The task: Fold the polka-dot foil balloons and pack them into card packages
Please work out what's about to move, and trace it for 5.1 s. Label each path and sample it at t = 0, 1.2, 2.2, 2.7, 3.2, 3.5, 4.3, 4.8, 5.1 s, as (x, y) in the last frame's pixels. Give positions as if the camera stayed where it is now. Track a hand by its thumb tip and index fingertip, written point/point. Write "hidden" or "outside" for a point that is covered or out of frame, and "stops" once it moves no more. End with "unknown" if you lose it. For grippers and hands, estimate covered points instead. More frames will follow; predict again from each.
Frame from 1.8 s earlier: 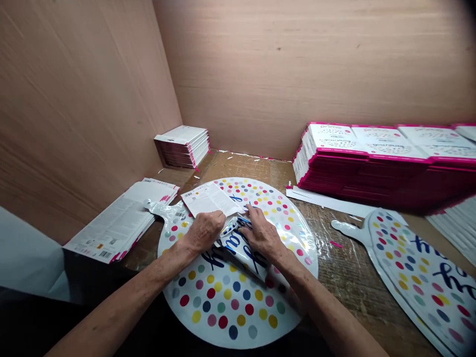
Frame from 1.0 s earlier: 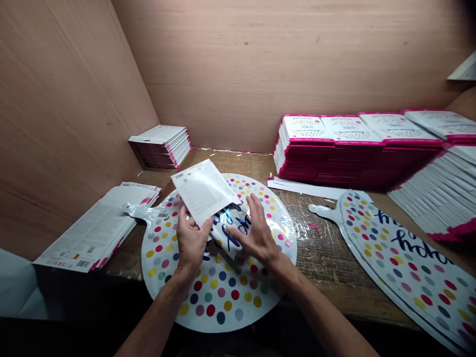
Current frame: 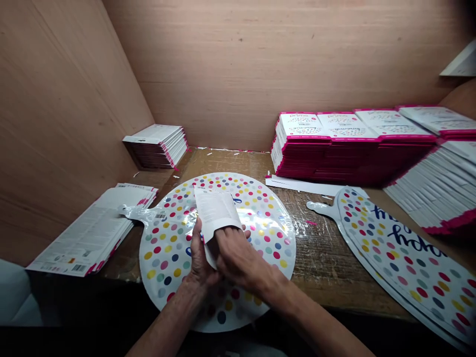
white card package: (217, 214) (254, 244) (263, 238) (253, 229) (231, 217) (221, 214) (154, 132) stops
polka-dot birthday foil balloon: (218, 248) (218, 248) (218, 248) (218, 248) (218, 248) (218, 248) (218, 248) (215, 239) (217, 238)
left hand: (201, 220)/(239, 219) (251, 249)/(251, 231) (258, 272)/(255, 278) unknown
right hand: (223, 255)/(209, 241) (252, 265)/(258, 262) (280, 270)/(280, 274) (281, 282)/(274, 271) (231, 249)/(235, 248) (229, 255)/(234, 264) unknown

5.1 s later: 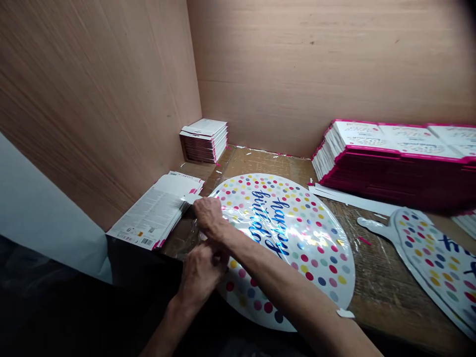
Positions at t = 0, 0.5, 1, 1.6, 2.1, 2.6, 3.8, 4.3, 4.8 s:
polka-dot birthday foil balloon: (275, 236) (272, 239) (272, 240) (295, 245) (296, 239) (295, 203) (302, 214) (278, 245) (271, 219)
right hand: (196, 214)/(194, 214) (210, 210)/(209, 216) (303, 218)/(306, 230) (300, 234)/(298, 227) (344, 275)/(356, 250) (319, 200)/(322, 211) (297, 249)/(296, 236) (304, 266)/(287, 249) (289, 218)/(293, 216)

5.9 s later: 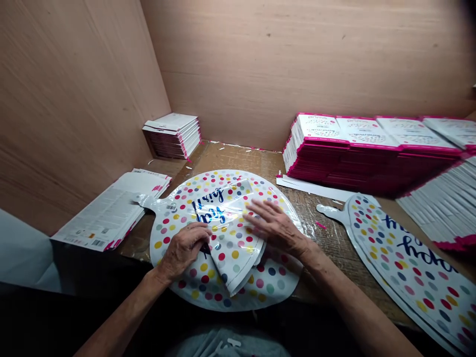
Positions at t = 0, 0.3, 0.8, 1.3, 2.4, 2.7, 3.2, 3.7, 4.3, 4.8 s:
polka-dot birthday foil balloon: (230, 228) (226, 224) (218, 211) (224, 229) (215, 206) (210, 207) (245, 252) (247, 253) (275, 284) (248, 264)
white card package: (106, 210) (106, 210) (106, 210) (106, 210) (106, 210) (106, 210) (106, 210) (114, 206) (222, 232) (219, 219)
left hand: (204, 237)/(211, 242) (198, 247)/(210, 236) (199, 216)/(192, 212) (198, 229)/(221, 223) (219, 215)/(211, 201) (209, 209)/(197, 198) (136, 216)/(125, 215) (123, 213)/(116, 220) (198, 227)/(213, 218) (229, 235)/(226, 222)
right hand: (255, 231)/(244, 220) (247, 242)/(240, 237) (224, 215)/(229, 199) (234, 261)/(217, 253) (220, 194)/(222, 187) (218, 202)/(221, 200) (237, 231)/(247, 235) (241, 231)/(249, 237) (266, 259)/(267, 264) (248, 242)/(253, 247)

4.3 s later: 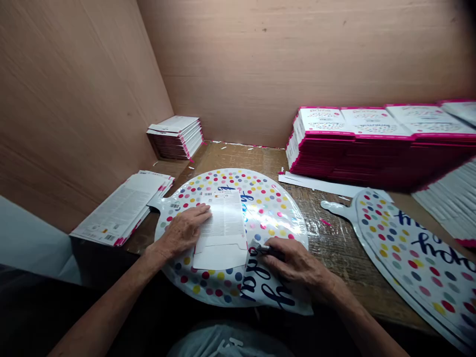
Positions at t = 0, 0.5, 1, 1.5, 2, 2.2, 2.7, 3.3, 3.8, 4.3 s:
polka-dot birthday foil balloon: (274, 281) (248, 260) (242, 256) (249, 244) (246, 235) (258, 243) (270, 247) (259, 249) (247, 240) hidden
white card package: (221, 229) (218, 215) (216, 203) (220, 196) (231, 186) (241, 190) (259, 192) (255, 190) (244, 196) (242, 200)
left hand: (199, 225)/(214, 216) (229, 232)/(226, 219) (215, 225)/(217, 231) (222, 221)/(225, 228) (232, 221)/(224, 205) (242, 225)/(238, 216) (257, 228)/(252, 215) (238, 225)/(238, 216) (211, 200)/(251, 197) (232, 204)/(246, 203)
right hand: (264, 256)/(266, 261) (247, 239)/(252, 244) (245, 231)/(240, 226) (246, 217)/(251, 222) (255, 207)/(259, 218) (264, 215)/(268, 221) (277, 221)/(275, 219) (265, 267)/(255, 246) (245, 255)/(232, 239) unknown

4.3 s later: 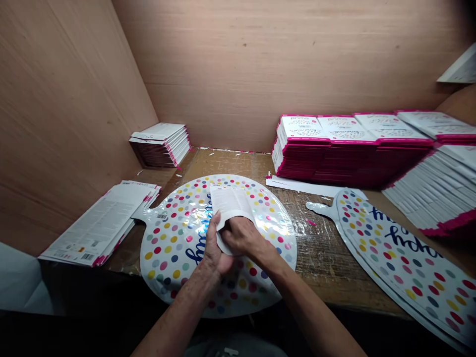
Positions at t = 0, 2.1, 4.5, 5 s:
white card package: (231, 207) (262, 259) (207, 199) (157, 130)
left hand: (222, 211)/(236, 209) (261, 250)/(264, 236) (190, 204)/(192, 216) (140, 136)/(138, 135)

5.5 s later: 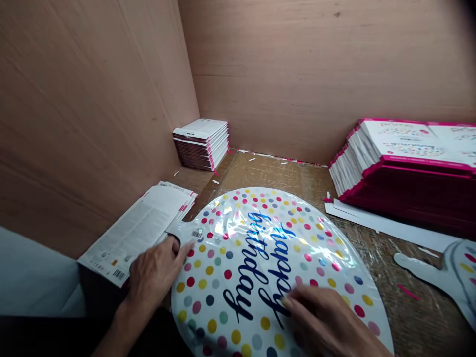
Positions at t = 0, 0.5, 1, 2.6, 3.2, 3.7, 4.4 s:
left hand: (191, 240)/(178, 252) (205, 142)/(198, 138) (221, 137)/(215, 125) (152, 241)/(156, 238) (189, 226)/(187, 230) (201, 219)/(193, 235) (209, 226)/(199, 222)
right hand: (287, 302)/(289, 323) (258, 210)/(260, 195) (201, 162)/(213, 148) (191, 232)/(193, 234) (201, 233)/(195, 242) (202, 228)/(201, 243) (268, 252)/(271, 256)

